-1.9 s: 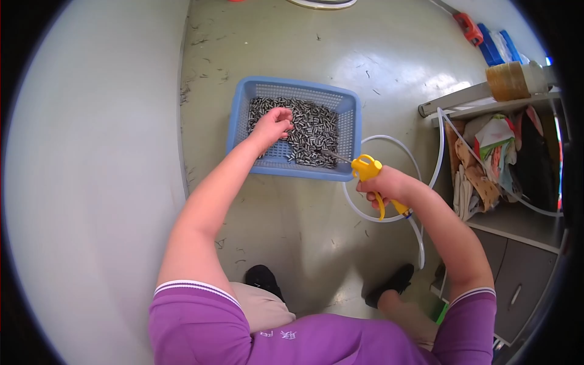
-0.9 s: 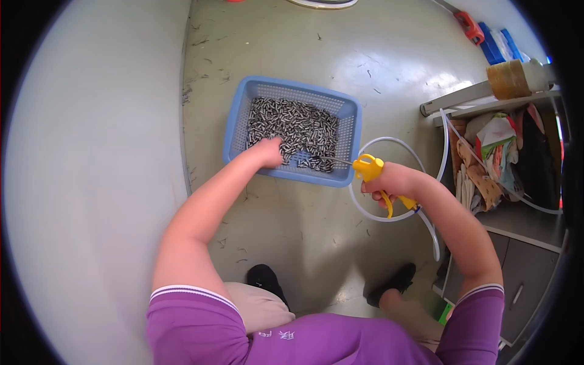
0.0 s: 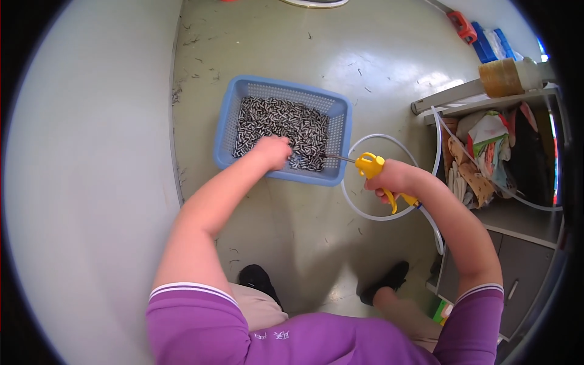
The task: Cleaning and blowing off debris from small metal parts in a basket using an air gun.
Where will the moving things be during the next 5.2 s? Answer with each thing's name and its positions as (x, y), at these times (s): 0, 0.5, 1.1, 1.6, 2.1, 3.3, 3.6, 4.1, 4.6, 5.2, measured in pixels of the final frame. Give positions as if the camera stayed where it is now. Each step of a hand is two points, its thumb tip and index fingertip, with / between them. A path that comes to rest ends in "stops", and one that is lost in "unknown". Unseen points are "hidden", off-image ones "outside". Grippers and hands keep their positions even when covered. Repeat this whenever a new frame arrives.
yellow air gun with hose: (370, 166) (383, 168) (361, 161) (344, 151) (329, 155) (345, 154) (347, 154) (342, 148) (345, 143) (353, 147)
pile of small metal parts: (282, 128) (282, 128) (285, 127) (285, 129) (285, 128) (287, 129) (284, 124) (288, 131) (291, 134) (300, 137)
left hand: (282, 159)/(283, 157) (305, 162)/(308, 157) (257, 153)/(257, 130) (285, 152)/(275, 144) (271, 144)/(253, 128) (283, 145)/(261, 121) (297, 137)/(290, 126) (292, 128)/(287, 119) (282, 121)/(259, 104) (301, 133)/(294, 123)
right hand: (370, 187)/(377, 190) (381, 187)/(389, 192) (358, 184)/(363, 186) (337, 174)/(342, 175) (318, 174)/(325, 179) (329, 171)/(331, 174) (331, 173)/(331, 175) (329, 170)/(335, 173) (332, 164)/(334, 166) (338, 164)/(337, 167)

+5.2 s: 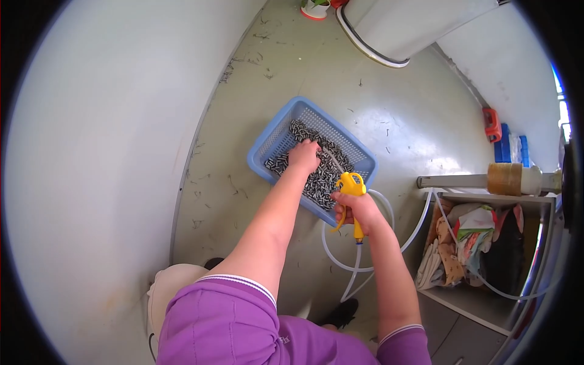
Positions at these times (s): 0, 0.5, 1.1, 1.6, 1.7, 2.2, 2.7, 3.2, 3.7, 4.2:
yellow air gun with hose: (353, 186) (363, 206) (358, 198) (352, 195) (352, 195) (349, 196) (354, 199) (358, 202) (355, 201) (350, 197)
pile of small metal parts: (316, 164) (311, 162) (308, 163) (310, 163) (309, 162) (302, 159) (304, 160) stops
left hand: (318, 161)/(316, 151) (313, 180)/(320, 149) (305, 164)/(313, 144) (309, 162)/(311, 145) (310, 164)/(311, 148) (315, 169)/(313, 156) (318, 175)/(321, 157) stops
right hand: (336, 195)/(334, 197) (347, 215)/(348, 217) (343, 206)/(344, 211) (336, 203)/(337, 208) (335, 203)/(336, 207) (332, 204)/(334, 209) (338, 206)/(340, 211) (342, 208)/(344, 214) (338, 207)/(341, 213) (334, 204)/(337, 211)

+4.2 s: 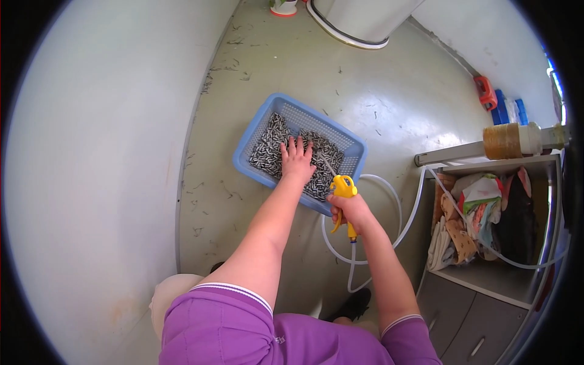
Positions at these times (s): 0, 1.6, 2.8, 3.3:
yellow air gun with hose: (344, 188) (345, 184) (341, 179) (354, 181)
left hand: (313, 167)/(310, 142) (292, 158)/(268, 157) (295, 165)/(277, 163) (301, 158)/(283, 147)
right hand: (329, 197)/(332, 204) (332, 200)/(336, 202) (333, 200)/(341, 204) (342, 199)/(346, 202)

